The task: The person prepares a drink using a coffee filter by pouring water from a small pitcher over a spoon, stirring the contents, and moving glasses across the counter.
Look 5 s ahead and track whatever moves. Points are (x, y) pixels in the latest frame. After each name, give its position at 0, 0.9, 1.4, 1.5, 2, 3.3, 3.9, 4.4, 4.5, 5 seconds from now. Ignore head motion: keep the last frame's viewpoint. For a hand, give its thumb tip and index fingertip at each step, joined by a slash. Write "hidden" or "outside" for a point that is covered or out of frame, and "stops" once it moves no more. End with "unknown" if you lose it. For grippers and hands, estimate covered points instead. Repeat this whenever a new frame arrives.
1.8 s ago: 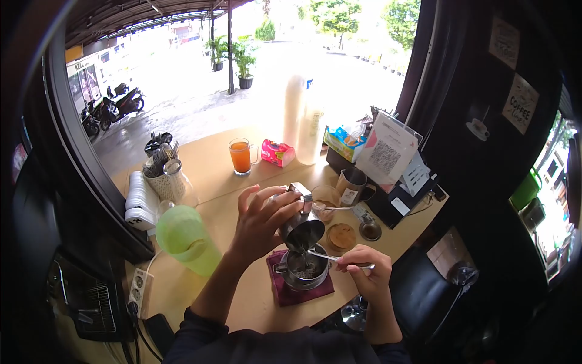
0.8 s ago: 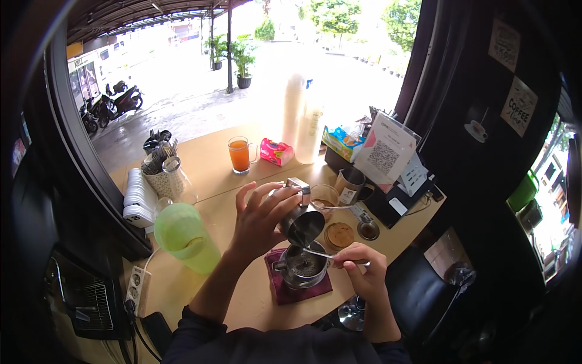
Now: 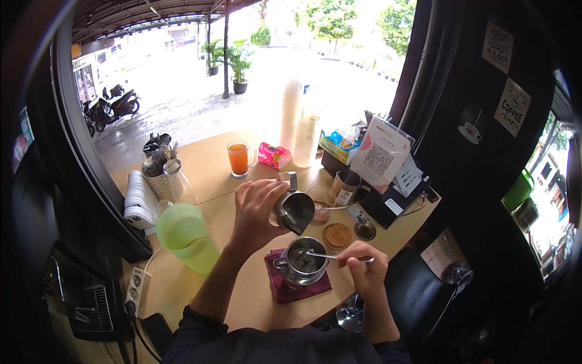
small steel pitcher: (294, 209) (285, 215) stops
metal spoon: (334, 257) (321, 266) (327, 273) (332, 273) (343, 273) (338, 267) hidden hidden hidden hidden
left hand: (292, 225)/(287, 186) (294, 233)/(280, 201) (290, 236)/(273, 202) (289, 237)/(271, 203) (275, 264)/(275, 237) (310, 287)/(304, 259) (310, 285)/(306, 262) (311, 286)/(304, 259) stops
right hand: (342, 258)/(341, 255) (321, 280)/(324, 270) (326, 281)/(330, 275) (331, 279)/(335, 274) (346, 271)/(345, 267) (345, 264)/(352, 260) (303, 279)/(317, 226) (303, 272)/(319, 226) stops

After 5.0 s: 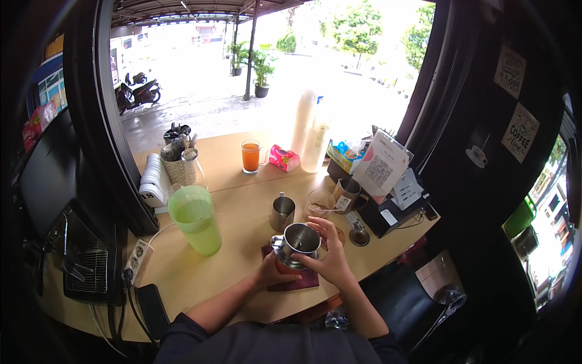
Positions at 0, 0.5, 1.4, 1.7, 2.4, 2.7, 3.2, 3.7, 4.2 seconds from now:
steel coffee filter: (299, 244) (310, 239) (364, 229) stops
glass mug of orange tea: (288, 267) (291, 260) (292, 257) (291, 257) (292, 258) (292, 257) (291, 257) (286, 249) (267, 209)
left hand: (299, 278)/(295, 249) (299, 279)/(293, 245) (300, 279)/(294, 245) (299, 279)/(294, 246) (299, 279)/(294, 243) (298, 276)/(288, 241) (297, 274)/(287, 243) (252, 244)/(265, 230) (246, 231)/(254, 224)
right hand: (293, 257)/(311, 219) (303, 250)/(324, 215) (359, 230)/(379, 219) (357, 233)/(378, 221) (342, 241)/(346, 237) (312, 248)/(307, 255) (310, 243)/(301, 249) (306, 229)/(303, 242) (289, 186)/(289, 199)

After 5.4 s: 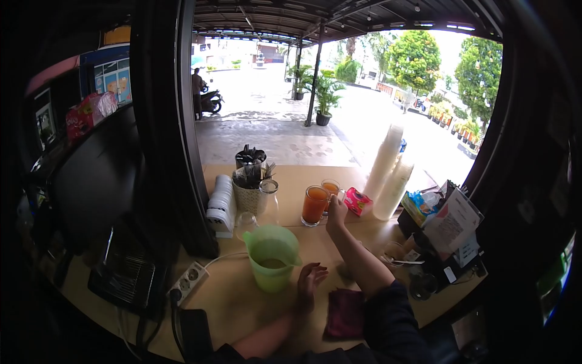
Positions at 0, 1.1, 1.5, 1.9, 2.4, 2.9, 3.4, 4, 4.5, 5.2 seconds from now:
left hand: (312, 271)/(318, 264) (309, 272)/(317, 265) (300, 272)/(310, 264) (303, 271)/(311, 264) (307, 272)/(312, 264) stops
right hand: (333, 194)/(327, 200) (331, 192)/(326, 198) (310, 209)/(323, 209) (306, 214)/(323, 208) (307, 213)/(319, 207) (306, 211)/(318, 207) (303, 210)/(320, 206) (320, 199)/(346, 199) stops

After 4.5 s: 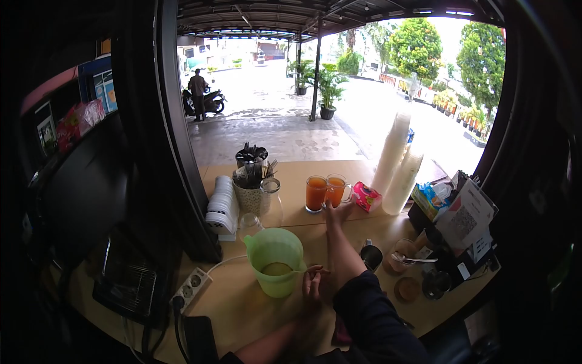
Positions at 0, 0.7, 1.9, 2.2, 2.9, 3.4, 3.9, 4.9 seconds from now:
right hand: (328, 198)/(356, 194) (328, 199)/(354, 195) (306, 214)/(305, 203) (308, 214)/(305, 201) (309, 214)/(306, 200) (302, 210)/(303, 209) (356, 230)/(356, 236) (319, 254)/(317, 249)

